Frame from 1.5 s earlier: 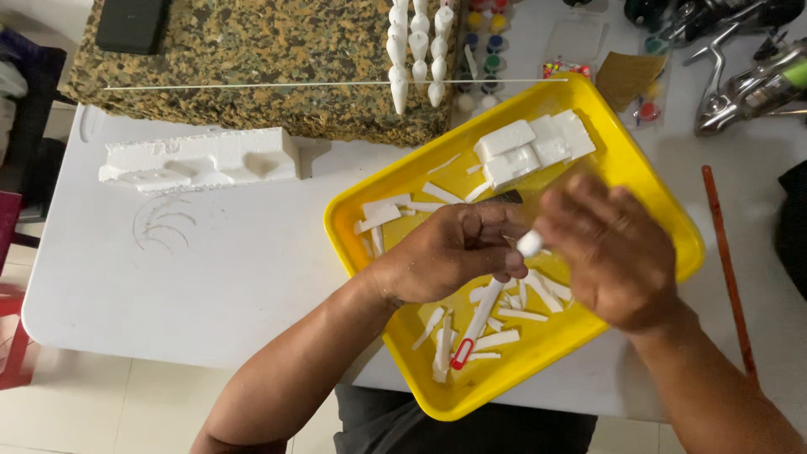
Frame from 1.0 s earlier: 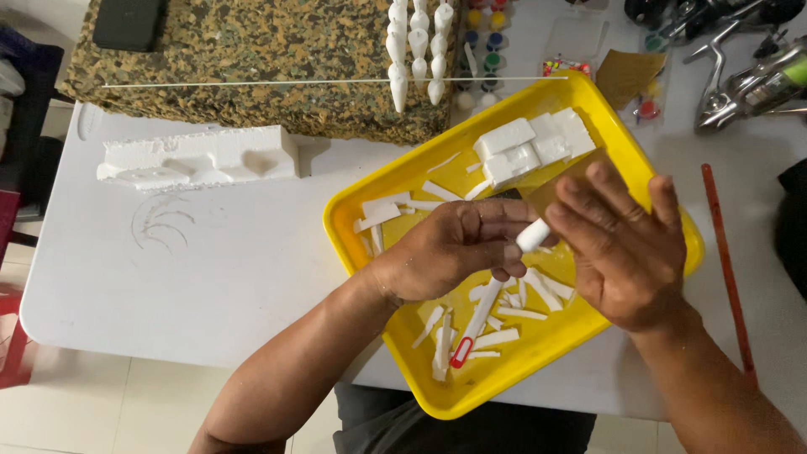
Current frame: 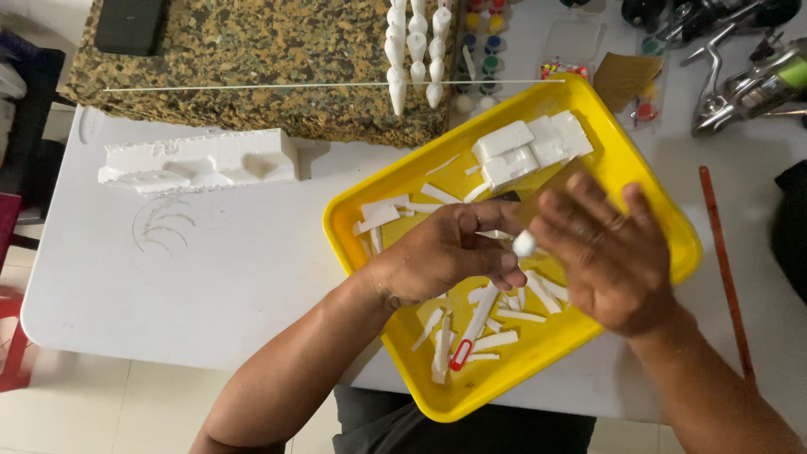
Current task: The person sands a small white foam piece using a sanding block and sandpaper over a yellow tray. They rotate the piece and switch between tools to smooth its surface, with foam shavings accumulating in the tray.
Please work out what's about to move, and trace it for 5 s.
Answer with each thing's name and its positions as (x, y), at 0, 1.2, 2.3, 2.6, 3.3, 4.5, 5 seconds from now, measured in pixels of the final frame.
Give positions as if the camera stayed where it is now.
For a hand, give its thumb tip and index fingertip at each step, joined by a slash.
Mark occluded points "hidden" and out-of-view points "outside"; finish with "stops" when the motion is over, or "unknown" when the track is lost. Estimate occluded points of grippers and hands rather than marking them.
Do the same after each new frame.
brown-backed sandpaper piece: (555, 198) (556, 193) (563, 196) (557, 209) (543, 212) (529, 217) (530, 217)
left hand: (517, 263)/(531, 239) (517, 257)/(536, 242) (520, 259)/(534, 213) (521, 264)/(536, 225) (517, 264)/(540, 231) (511, 270)/(513, 257) (505, 265)/(524, 232)
right hand: (569, 244)/(538, 222) (577, 240)/(540, 219) (576, 257)/(553, 228) (556, 259)/(529, 250) (554, 255)/(523, 241) (537, 271)/(503, 252) (527, 268)/(500, 247)

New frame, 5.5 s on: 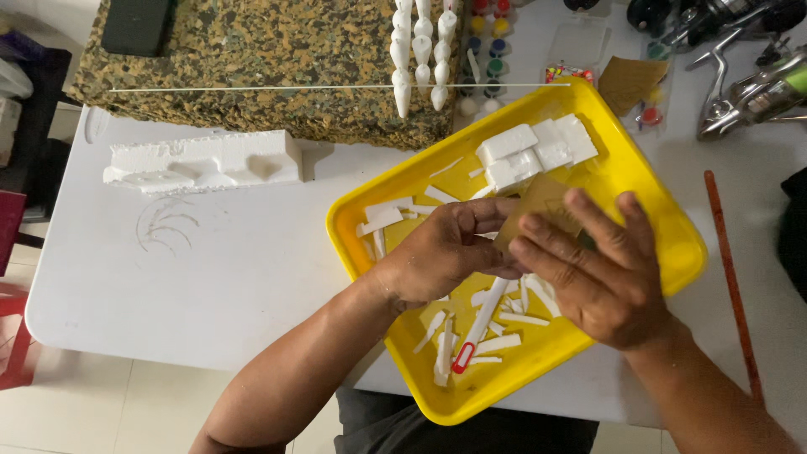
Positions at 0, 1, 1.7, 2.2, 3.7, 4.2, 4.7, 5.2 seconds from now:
brown-backed sandpaper piece: (540, 214) (573, 184) (566, 198) (591, 176) (589, 180) (593, 181) (562, 195) (551, 198)
left hand: (518, 264)/(537, 222) (519, 254)/(544, 225) (519, 251)/(549, 225) (520, 249)/(549, 215) (525, 258)/(542, 219) (523, 256)/(543, 212) (521, 248)/(536, 190) (520, 246)/(534, 187)
right hand: (549, 262)/(515, 244) (584, 226)/(546, 210) (573, 244)/(541, 224) (588, 239)/(572, 198) (586, 223)/(558, 206) (593, 226)/(565, 207) (570, 245)/(531, 226) (560, 255)/(521, 229)

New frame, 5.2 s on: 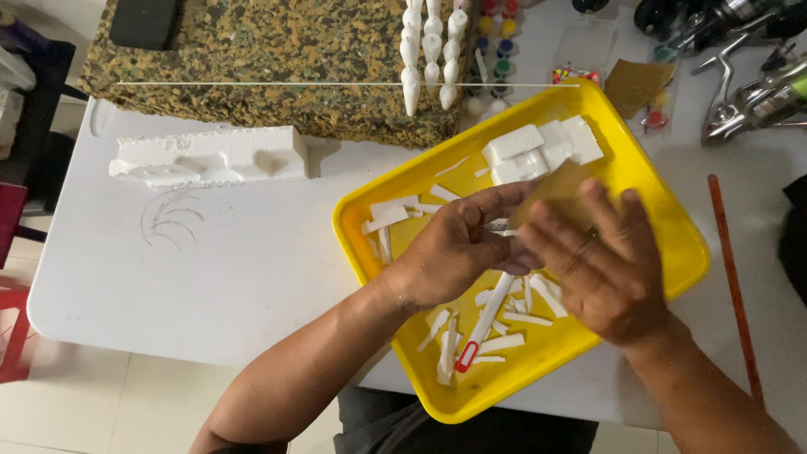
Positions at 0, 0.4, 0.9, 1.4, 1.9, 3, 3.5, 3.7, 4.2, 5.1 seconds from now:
brown-backed sandpaper piece: (557, 199) (594, 170) (591, 178) (575, 185) (556, 201) (589, 175) (597, 171) (597, 171) (590, 174) (565, 190)
left hand: (525, 246)/(539, 188) (522, 246)/(542, 198) (525, 246)/(542, 194) (522, 246)/(539, 192) (529, 248)/(544, 199) (527, 253)/(550, 213) (525, 257)/(555, 216) (525, 256)/(556, 213) (527, 253)/(545, 206) (527, 256)/(539, 220)
right hand: (565, 256)/(526, 230) (601, 215)/(565, 196) (589, 225)/(559, 210) (578, 233)/(544, 215) (566, 250)/(529, 235) (595, 222)/(563, 204) (595, 232)/(559, 216) (602, 220)/(571, 200) (607, 227)/(563, 202) (585, 233)/(543, 223)

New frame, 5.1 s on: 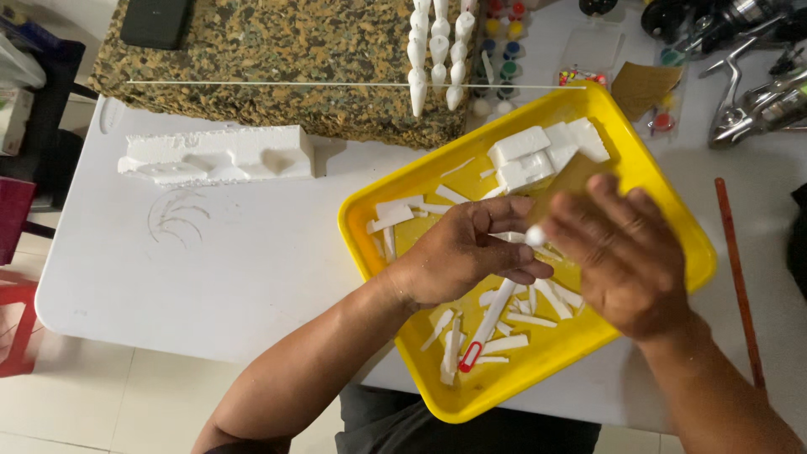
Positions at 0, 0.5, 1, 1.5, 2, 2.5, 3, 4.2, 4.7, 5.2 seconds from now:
white tapered foam float: (536, 235) (540, 229) (542, 227) (545, 228) (547, 224) (550, 223) (550, 225) (547, 222) (547, 220) (548, 212)
brown-backed sandpaper piece: (570, 189) (582, 179) (587, 175) (589, 176) (597, 168) (599, 169) (597, 171) (594, 171) (598, 171) (650, 146)
left hand: (531, 254)/(544, 219) (530, 255)/(544, 214) (532, 255)/(544, 216) (534, 253)/(552, 220) (534, 258)/(556, 210) (533, 257)/(559, 210) (532, 256)/(563, 211) (530, 251)/(561, 207) (530, 246)/(558, 206) (532, 241)/(555, 197)
right hand: (590, 232)/(547, 222) (586, 220)/(559, 208) (584, 218)/(561, 204) (587, 220)/(560, 205) (603, 220)/(571, 193) (604, 219)/(577, 194) (598, 222)/(576, 199) (599, 223)/(570, 196) (604, 222)/(574, 194) (654, 203)/(636, 169)

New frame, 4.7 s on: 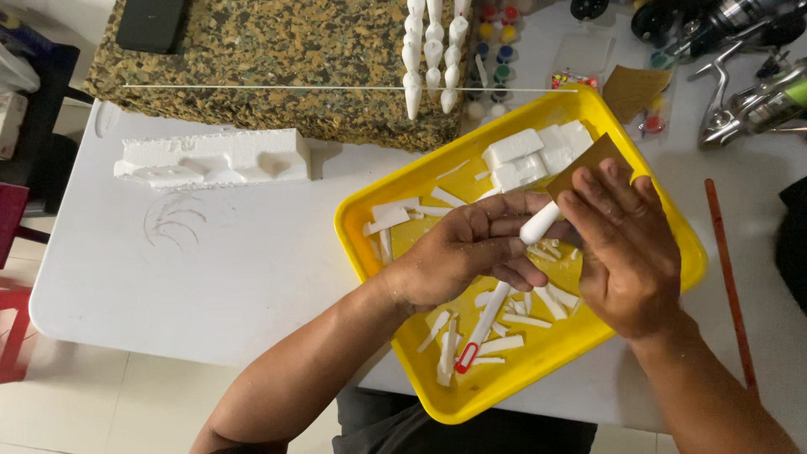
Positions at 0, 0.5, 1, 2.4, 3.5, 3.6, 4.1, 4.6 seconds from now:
brown-backed sandpaper piece: (590, 173) (640, 149) (592, 175) (539, 211) (588, 172) (541, 208) stops
left hand: (525, 247)/(551, 207) (526, 242)/(549, 199) (532, 257)/(557, 219) (518, 262)/(540, 240) (530, 259)/(554, 210) (526, 266)/(540, 237) (525, 264)/(544, 227) (524, 265)/(540, 237)
right hand: (597, 224)/(567, 196) (645, 205)/(628, 172) (592, 229)/(564, 202) (548, 272)/(513, 245) (597, 224)/(563, 198) (548, 257)/(512, 242) (554, 268)/(510, 245) (548, 271)/(511, 246)

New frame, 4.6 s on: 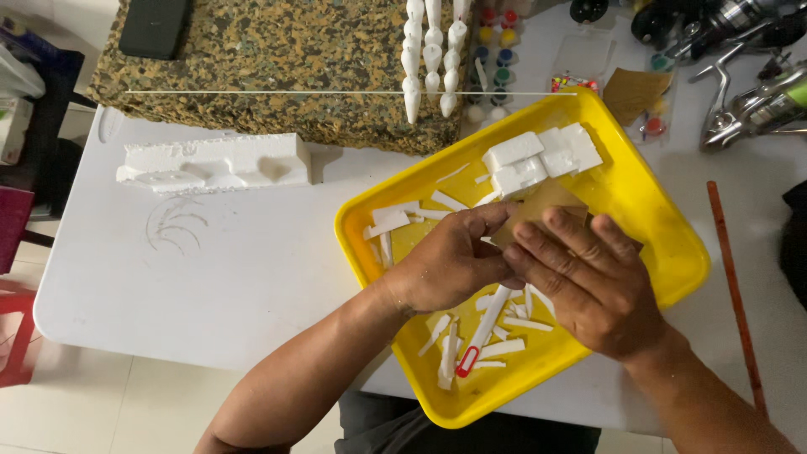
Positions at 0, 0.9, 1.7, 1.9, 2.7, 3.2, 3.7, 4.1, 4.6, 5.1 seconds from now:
white tapered foam float: hidden (527, 248) hidden hidden (551, 227) (572, 239) (623, 235) (577, 260) (578, 282) (580, 266)
brown-backed sandpaper piece: (538, 216) (560, 195) (550, 209) (548, 212) (664, 151) (599, 219) (647, 220) (597, 241) (600, 269) (601, 232)
left hand: (525, 269)/(540, 241) (534, 268)/(551, 236) (527, 258)/(546, 246) (525, 265)/(548, 234) (525, 257)/(555, 221) (529, 253)/(560, 225) (541, 238)/(515, 278) (554, 287)/(565, 246) (561, 294)/(559, 261) (559, 285)/(562, 257)
right hand: (548, 275)/(511, 250) (573, 259)/(530, 232) (560, 264)/(527, 245) (566, 275)/(521, 247) (682, 200)/(674, 161) (618, 247)/(612, 215) (676, 241)/(677, 222) (618, 260)/(614, 242) (623, 291)/(616, 277) (573, 315)/(604, 223)

